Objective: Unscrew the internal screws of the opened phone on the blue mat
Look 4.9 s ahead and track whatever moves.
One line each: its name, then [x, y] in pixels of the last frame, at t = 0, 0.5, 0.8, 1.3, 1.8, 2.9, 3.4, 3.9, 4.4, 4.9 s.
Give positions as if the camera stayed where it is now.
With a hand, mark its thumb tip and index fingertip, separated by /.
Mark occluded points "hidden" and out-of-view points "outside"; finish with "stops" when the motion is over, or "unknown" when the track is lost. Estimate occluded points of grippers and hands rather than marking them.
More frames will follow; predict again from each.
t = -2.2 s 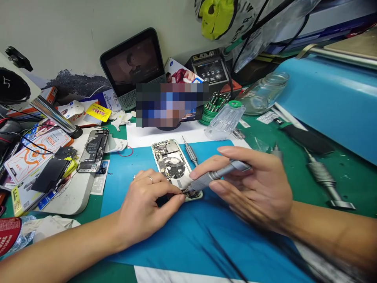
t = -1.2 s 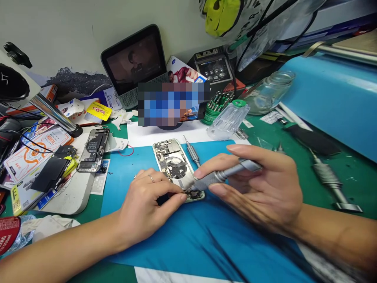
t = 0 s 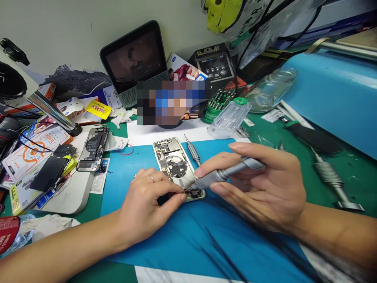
light gray precision screwdriver: [224, 173] [224, 175] [223, 175] [221, 175] [224, 178] [222, 185] [221, 180] [197, 181] [199, 184] [197, 185]
left hand: [185, 196]/[185, 197] [185, 196]/[186, 197] [185, 195]/[185, 198] [185, 197]/[185, 198] [190, 202]/[190, 203] [190, 202]/[189, 205] [215, 270]/[212, 242] [211, 256]/[193, 201] [209, 252]/[193, 209] [210, 251]/[193, 208]
right hand: [211, 184]/[237, 147] [212, 185]/[235, 148] [209, 185]/[229, 148] [207, 187]/[228, 146] [211, 191]/[232, 150] [206, 194]/[215, 167] [210, 185]/[246, 152] [195, 184]/[208, 163] [195, 189]/[211, 166] [195, 191]/[209, 169]

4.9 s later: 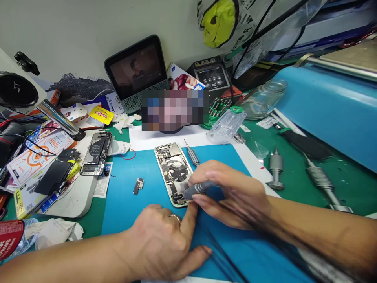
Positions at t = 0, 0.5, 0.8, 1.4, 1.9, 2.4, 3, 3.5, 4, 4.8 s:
light gray precision screwdriver: [199, 189] [200, 188] [198, 190] [191, 190] [189, 197] [185, 200] [183, 200] [183, 199] [184, 200] hidden
left hand: [212, 254]/[195, 212] [211, 251]/[193, 213] [211, 252]/[194, 215] [211, 249]/[193, 217] [212, 250]/[190, 226] [214, 252]/[189, 232] [213, 251]/[190, 230] [212, 252]/[194, 216] [213, 252]/[191, 229] [212, 251]/[192, 226]
right hand: [197, 195]/[211, 175] [196, 194]/[211, 173] [195, 196]/[203, 176] [191, 194]/[188, 179] [195, 204]/[179, 196] [191, 209]/[175, 201] [191, 213]/[177, 203] [195, 201]/[175, 201] [192, 209]/[175, 205] [196, 212]/[179, 214]

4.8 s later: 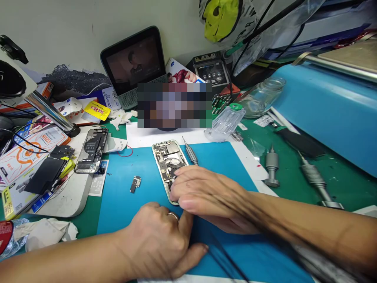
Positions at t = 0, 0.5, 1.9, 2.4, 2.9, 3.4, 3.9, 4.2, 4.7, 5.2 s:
light gray precision screwdriver: hidden hidden hidden hidden [221, 173] [212, 162] [207, 159] [203, 157] [199, 153] [199, 153]
dark gray precision screwdriver: [191, 153] [191, 153] [191, 153] [191, 153] [191, 153] [191, 153] [191, 153] [196, 151] [202, 152] [271, 166]
left hand: [210, 249]/[189, 224] [210, 250]/[188, 224] [206, 249]/[186, 227] [207, 247]/[187, 225] [207, 249]/[192, 201] stops

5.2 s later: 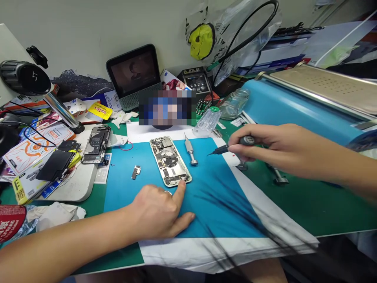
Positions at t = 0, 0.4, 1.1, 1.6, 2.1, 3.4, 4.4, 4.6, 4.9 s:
dark gray precision screwdriver: [234, 145] [220, 137] [193, 148] [195, 155] hidden [185, 160] [182, 161] [184, 159] [178, 162]
left hand: [193, 219]/[184, 183] [194, 218]/[183, 183] [194, 215]/[184, 183] [194, 216]/[184, 185] [196, 217]/[184, 185] [195, 213]/[183, 191] [194, 213]/[183, 190] [195, 213]/[183, 190] [195, 214]/[183, 194]
right hand: [230, 149]/[229, 150] [211, 141]/[212, 124] [190, 167]/[208, 142] [186, 173]/[185, 158] unknown

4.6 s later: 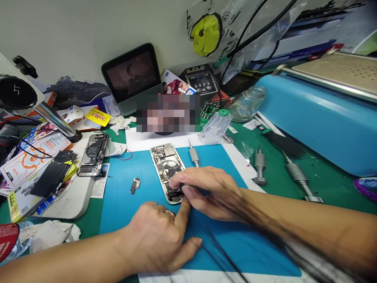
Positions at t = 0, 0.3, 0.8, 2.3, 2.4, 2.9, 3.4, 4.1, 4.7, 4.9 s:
dark gray precision screwdriver: [185, 187] [179, 191] [179, 187] [182, 188] [185, 186] [184, 185] [183, 185] [191, 175] [193, 170] [198, 168]
left hand: [202, 241]/[188, 208] [202, 242]/[188, 213] [201, 242]/[187, 211] [201, 242]/[186, 218] [202, 242]/[188, 213] [201, 242]/[188, 209] [200, 241]/[185, 220] [203, 241]/[190, 203] [193, 224]/[188, 202] [177, 196]/[173, 191]
right hand: [185, 189]/[174, 183] [182, 194]/[171, 191] [181, 192]/[171, 184] [180, 194]/[171, 184] [184, 189]/[172, 180] [184, 186]/[169, 176] [180, 190]/[170, 175] [182, 182]/[186, 156] [182, 177]/[185, 151] [184, 178]/[190, 152]

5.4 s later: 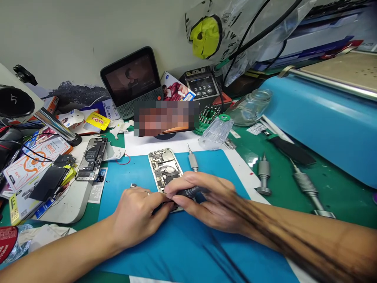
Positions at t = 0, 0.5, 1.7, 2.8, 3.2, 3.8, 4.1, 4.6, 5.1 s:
dark gray precision screwdriver: [188, 192] [190, 185] [172, 196] [167, 196] [163, 199] [160, 200] [156, 201] [159, 200] [166, 203]
left hand: [169, 202]/[165, 207] [171, 202]/[172, 202] [204, 271]/[193, 232] [203, 271]/[194, 231] [202, 269]/[193, 233] [203, 270]/[190, 237] [203, 271]/[188, 241] [203, 273]/[188, 243] [203, 270]/[186, 247]
right hand: [178, 199]/[186, 175] [179, 191]/[186, 168] [164, 200]/[154, 191] [166, 199]/[150, 188] [165, 201]/[148, 190] [161, 205]/[147, 193] [161, 204]/[146, 201] [162, 204]/[148, 200] [167, 204]/[148, 193]

